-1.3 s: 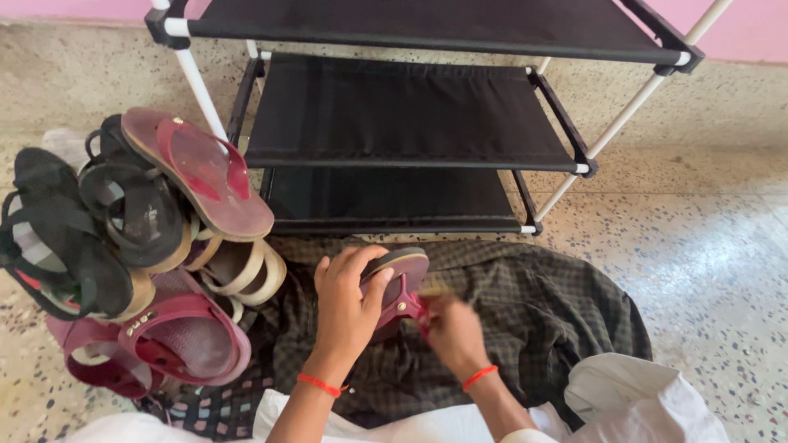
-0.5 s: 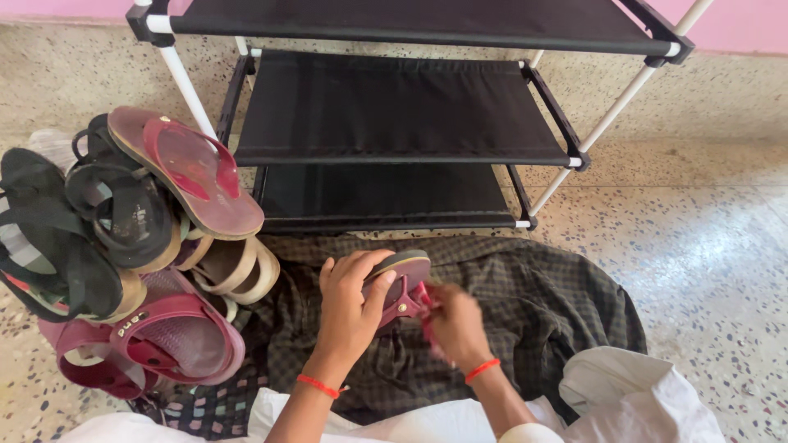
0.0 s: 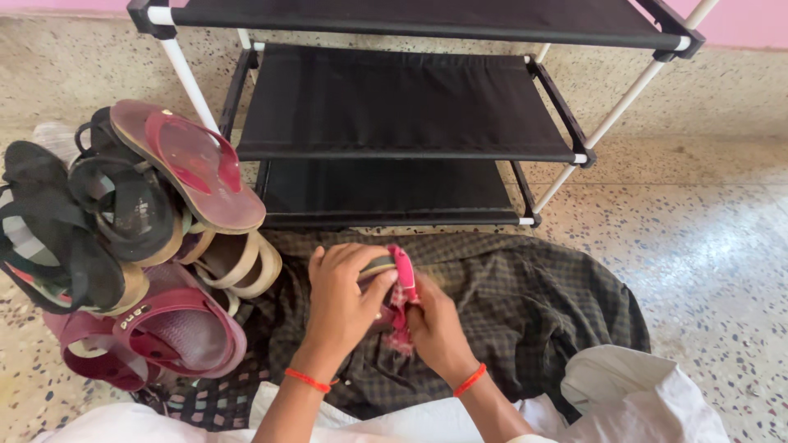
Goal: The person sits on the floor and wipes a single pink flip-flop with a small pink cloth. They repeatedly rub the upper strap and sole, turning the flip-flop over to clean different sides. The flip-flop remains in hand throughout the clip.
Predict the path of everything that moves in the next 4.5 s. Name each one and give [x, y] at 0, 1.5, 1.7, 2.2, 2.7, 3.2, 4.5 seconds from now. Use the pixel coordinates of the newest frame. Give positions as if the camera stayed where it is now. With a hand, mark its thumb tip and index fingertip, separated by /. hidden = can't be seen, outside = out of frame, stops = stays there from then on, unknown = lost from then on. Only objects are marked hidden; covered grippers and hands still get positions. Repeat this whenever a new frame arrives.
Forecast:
dark pink flip-flop: [380, 283] [381, 290] [386, 293] [382, 313] [379, 287] [380, 297] [364, 296]
small pink patterned cloth: [403, 298] [435, 272] [441, 270] [386, 268] [420, 258] [405, 276] [385, 275]
left hand: [393, 274]/[386, 258] [360, 273]/[385, 236] [355, 282]/[387, 232] [381, 281]/[378, 260] [373, 262]/[364, 247] [375, 269]/[369, 256] [364, 263]/[363, 252]
right hand: [417, 309]/[397, 281] [459, 301]/[452, 248] [461, 296]/[456, 242] [422, 304]/[394, 247] [434, 290]/[435, 246] [401, 320]/[406, 282] [398, 324]/[388, 281]

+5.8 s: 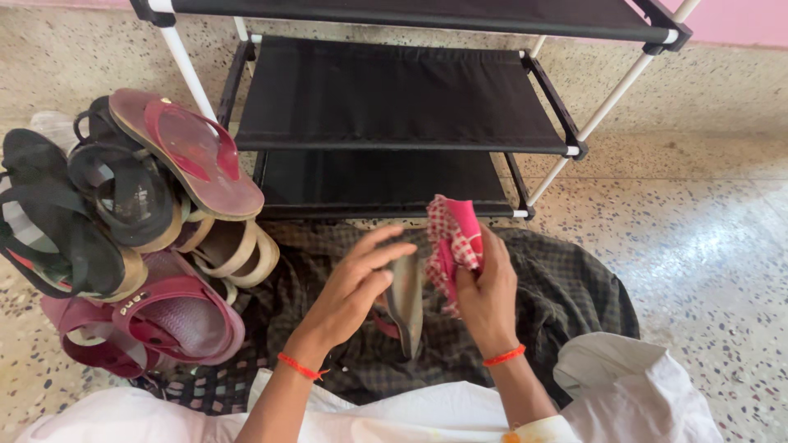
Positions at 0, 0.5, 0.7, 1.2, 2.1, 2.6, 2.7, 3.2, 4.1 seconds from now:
dark pink flip-flop: [404, 298] [404, 300] [390, 312] [397, 297] [390, 256] [399, 274] [400, 282] [410, 338] [393, 293]
small pink patterned cloth: [453, 244] [464, 228] [392, 254] [435, 242] [411, 289] [438, 261] [437, 260] [444, 252] [464, 223]
left hand: [384, 276]/[410, 253] [401, 277]/[388, 255] [390, 267]/[379, 257] [385, 263]/[374, 247] [415, 310]/[398, 272] [390, 265]/[382, 255] [383, 250]/[391, 261] [432, 313]/[411, 308] [397, 255]/[397, 274]
right hand: [469, 266]/[481, 224] [470, 251]/[488, 211] [430, 290]/[408, 241] [464, 282]/[449, 232] [434, 307]/[420, 284] [454, 284]/[451, 246] [454, 283]/[454, 242] [465, 273]/[463, 234] [482, 271]/[476, 224]

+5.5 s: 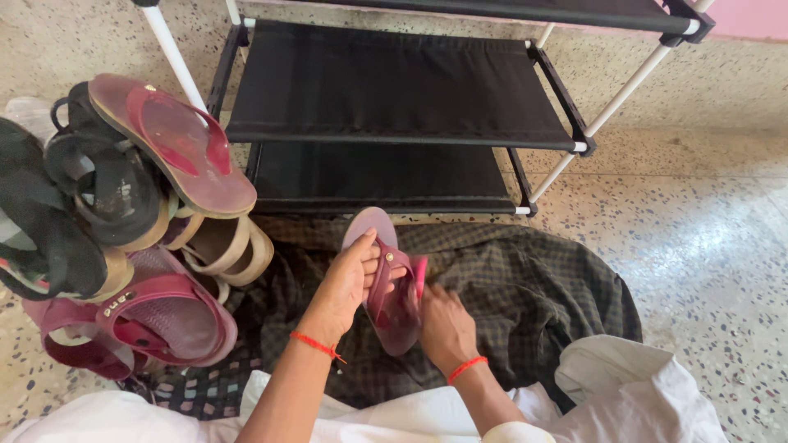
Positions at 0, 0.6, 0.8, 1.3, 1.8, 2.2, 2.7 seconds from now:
dark pink flip-flop: [387, 283] [369, 254] [382, 282] [389, 282] [390, 284] [385, 294] [393, 285]
small pink patterned cloth: [420, 278] [383, 277] [387, 357] [424, 244] [424, 310] [396, 251] [443, 235]
left hand: [370, 230]/[392, 250] [359, 230]/[388, 246] [356, 229]/[391, 251] [379, 240]/[398, 254] [376, 240]/[387, 254] [375, 236]/[400, 250] [385, 238]/[405, 255]
right hand: [417, 313]/[419, 297] [397, 327]/[374, 282] [407, 364]/[387, 350] [443, 283]/[435, 250] [429, 309]/[436, 310] [414, 302]/[407, 258] [463, 272]/[460, 234]

